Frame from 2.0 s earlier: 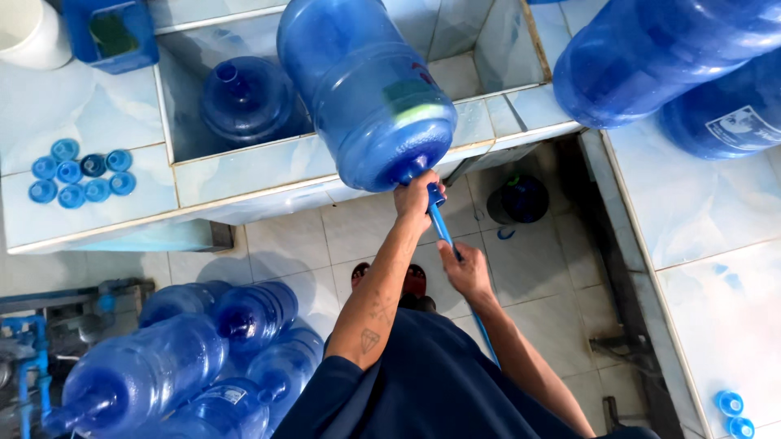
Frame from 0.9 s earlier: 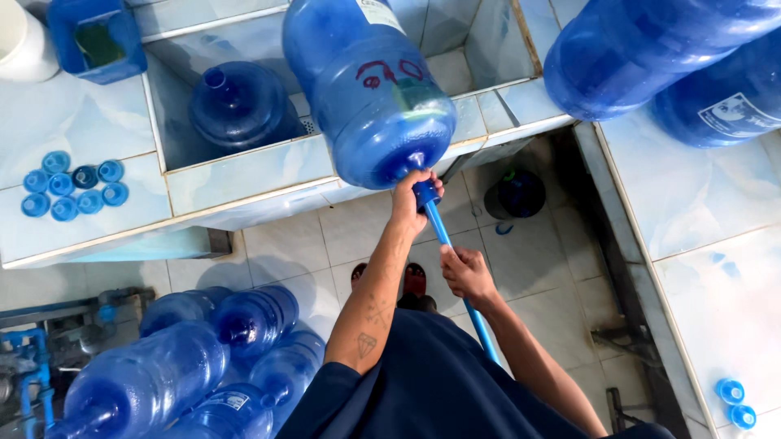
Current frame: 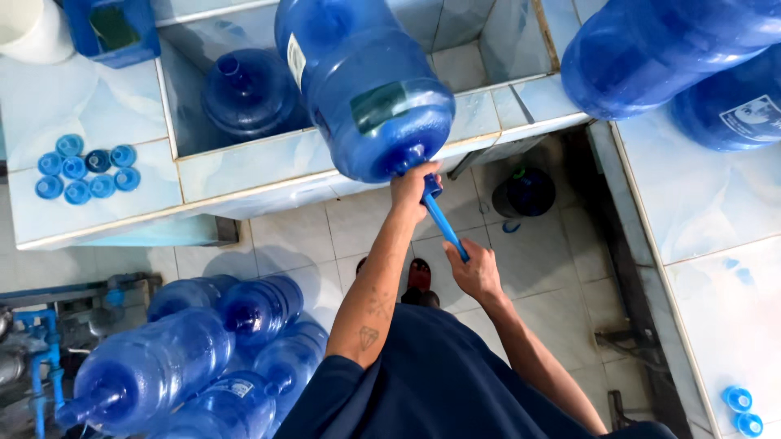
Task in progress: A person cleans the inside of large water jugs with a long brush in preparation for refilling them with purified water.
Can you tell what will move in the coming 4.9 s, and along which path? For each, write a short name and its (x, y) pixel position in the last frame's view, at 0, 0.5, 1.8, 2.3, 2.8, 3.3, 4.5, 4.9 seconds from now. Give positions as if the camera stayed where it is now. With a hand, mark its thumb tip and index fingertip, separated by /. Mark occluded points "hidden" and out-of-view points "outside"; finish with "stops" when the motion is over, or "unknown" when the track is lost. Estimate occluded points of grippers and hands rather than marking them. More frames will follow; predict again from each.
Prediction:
blue water jug with red writing: (364, 80) (354, 85) (374, 91) (357, 92) (361, 91) (348, 95) (408, 69) (442, 37)
long blue hooked brush rod: (454, 241) (443, 244) (510, 252) (469, 250) (458, 249) (453, 261) (502, 250) (562, 219)
yellow-green sponge: (379, 106) (393, 108) hidden (375, 136) (397, 120) (370, 141) hidden hidden
left hand: (439, 165)/(429, 167) (433, 172)/(422, 176) (449, 169)/(443, 177) (443, 161)/(428, 162) (423, 151)/(423, 164) (422, 175)/(416, 168) (466, 159)/(461, 150) (542, 94)/(533, 96)
right hand: (447, 248)/(459, 264) (443, 250)/(444, 261) (490, 240)/(470, 212) (474, 254)/(466, 244) (459, 255)/(447, 247) (459, 262)/(445, 267) (509, 258)/(494, 259) (557, 239)/(566, 213)

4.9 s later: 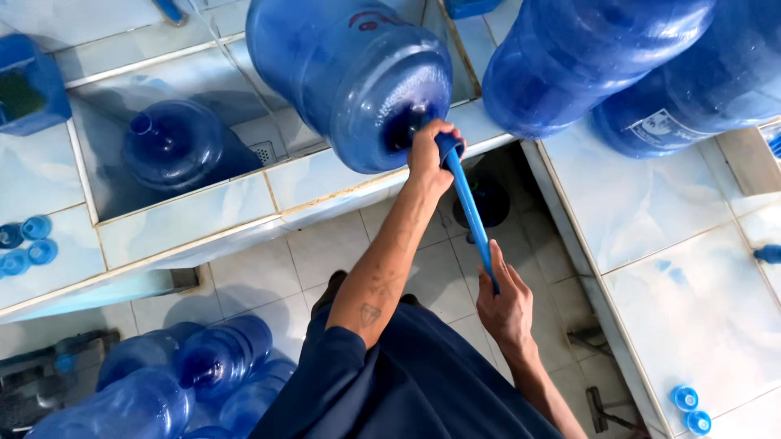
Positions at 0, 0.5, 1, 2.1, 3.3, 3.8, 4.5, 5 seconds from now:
blue water jug with red writing: (354, 76) (358, 52) (364, 88) (304, 85) (299, 94) stops
long blue hooked brush rod: (484, 250) (446, 191) (414, 156) (425, 74) (334, 104) (272, 148) (218, 163) (222, 170)
yellow-green sponge: hidden (397, 60) (366, 66) (300, 74) (217, 33) (143, 123) (149, 123) (143, 127)
left hand: (455, 126)/(448, 128) (400, 32)/(409, 45) (364, 65)/(381, 71) (293, 62)/(308, 57) (200, 14)/(215, 39) (139, 131)/(136, 114) (167, 134)/(149, 116) (149, 132)/(194, 130)
right hand: (482, 270)/(487, 244) (448, 208)/(444, 207) (412, 168)/(414, 167) (416, 78)/(418, 69) (336, 125)/(340, 133) (268, 157)/(282, 161) (213, 173)/(221, 151) (223, 174)/(209, 155)

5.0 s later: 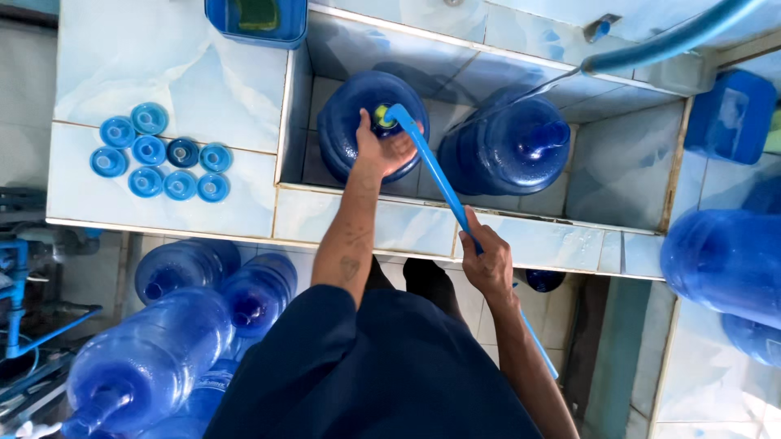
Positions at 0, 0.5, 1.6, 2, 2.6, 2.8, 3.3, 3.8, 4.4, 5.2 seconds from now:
blue water jug: (371, 127) (385, 123) (470, 173) (453, 173) (435, 187) (429, 183) (431, 188) (438, 188) (434, 194) (439, 187)
long blue hooked brush rod: (470, 232) (519, 260) (499, 326) (477, 312) (461, 291) (458, 293) (457, 299) (452, 289) (450, 288) (453, 275)
yellow-green sponge: (384, 117) hidden (468, 177) (440, 161) (413, 163) (410, 163) (410, 168) (417, 155) (410, 157) (441, 145)
left hand: (366, 106)/(405, 124) (414, 117)/(431, 134) (503, 275)/(497, 269) (491, 281)/(485, 281) (476, 303)/(474, 309) (478, 305)/(475, 313) (472, 301)/(469, 304) (471, 306)/(467, 312) (471, 314)/(468, 320) (467, 308)/(463, 312)
right hand: (465, 232)/(464, 210) (509, 259)/(505, 233) (501, 373)/(499, 345) (482, 357)/(468, 344) (470, 340)/(453, 347) (466, 347)/(449, 354) (468, 362)/(450, 366) (457, 340)/(443, 347) (457, 356)/(452, 338) (446, 342)/(447, 322)

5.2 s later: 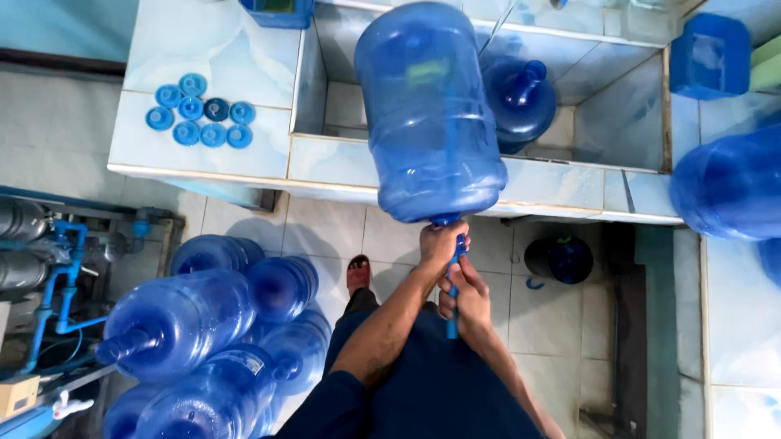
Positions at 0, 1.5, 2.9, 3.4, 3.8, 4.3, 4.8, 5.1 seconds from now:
blue water jug: (430, 115) (447, 121) (450, 122) (455, 118) (457, 118) (471, 124) stops
long blue hooked brush rod: (453, 201) (444, 202) (457, 206) (457, 203) (471, 211) (477, 213) (467, 208) (466, 210)
yellow-green sponge: (426, 73) (403, 61) (429, 65) (418, 64) (466, 79) (447, 86) (428, 90) (425, 91)
left hand: (468, 228)/(466, 236) (470, 240)/(466, 242) (479, 243)/(476, 249) (480, 242)/(477, 248) (491, 234)/(486, 238) (493, 245)/(487, 249) (495, 244)/(491, 249) (498, 240)/(491, 245)
right hand: (452, 266)/(452, 253) (452, 271)/(451, 260) (458, 280)/(455, 266) (457, 277)/(453, 265) (477, 274)/(464, 277) (469, 292)/(480, 273) (474, 289)/(476, 274) (475, 288)/(474, 267)

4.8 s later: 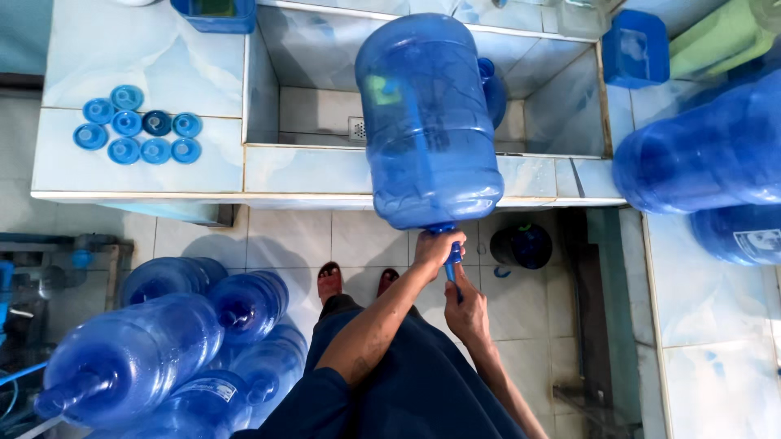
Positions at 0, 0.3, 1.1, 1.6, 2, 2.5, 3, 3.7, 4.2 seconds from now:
blue water jug: (427, 122) (426, 124) (407, 112) (405, 109) (407, 113) (414, 119) (414, 123) (406, 126) (385, 133)
long blue hooked brush rod: (433, 205) (432, 207) (428, 195) (423, 197) (425, 200) (427, 214) (430, 213) (432, 228) (443, 274)
yellow-green sponge: (384, 90) (382, 91) (386, 22) (406, 22) (396, 29) (373, 98) (376, 97) (367, 96) (363, 145)
left hand: (463, 239)/(460, 243) (465, 234)/(459, 240) (459, 227)/(448, 226) (453, 217)/(444, 219) (451, 222)/(445, 224) (456, 231)/(450, 234) (452, 232)/(445, 236) (457, 231)/(452, 228) (456, 211)/(448, 219)
right hand: (447, 284)/(447, 269) (448, 283)/(445, 262) (445, 272)/(434, 265) (439, 272)/(430, 258) (438, 276)/(430, 261) (450, 285)/(446, 275) (446, 292)/(448, 271) (456, 313)/(458, 278) (467, 337)/(469, 301)

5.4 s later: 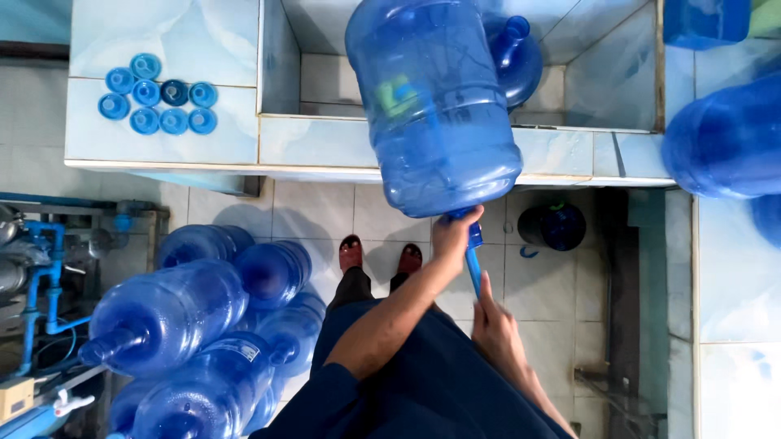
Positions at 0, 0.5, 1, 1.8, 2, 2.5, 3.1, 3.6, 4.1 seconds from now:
blue water jug: (432, 105) (428, 108) (413, 107) (424, 110) (418, 112) (426, 112) (421, 117) (421, 115) (413, 113)
long blue hooked brush rod: (464, 226) (475, 264) (472, 267) (464, 224) (478, 269) (486, 271) (483, 266) (480, 247) (491, 260)
yellow-green sponge: (398, 98) (397, 130) (391, 138) (381, 77) (392, 137) (405, 137) (393, 134) (395, 130) (396, 146)
left hand: (485, 205)/(483, 210) (486, 217)/(482, 220) (479, 221)/(478, 204) (488, 223)/(480, 220) (485, 219)/(478, 217) (493, 212)/(486, 221) (486, 219)/(479, 222) (488, 219)/(481, 224) (494, 212)/(487, 220)
right hand: (477, 308)/(484, 273) (490, 337)/(497, 301) (495, 342)/(497, 308) (476, 294)/(477, 262) (495, 339)/(502, 304) (501, 350)/(508, 314) (496, 327)/(501, 299) (479, 264)/(483, 250) (493, 279)/(490, 255)

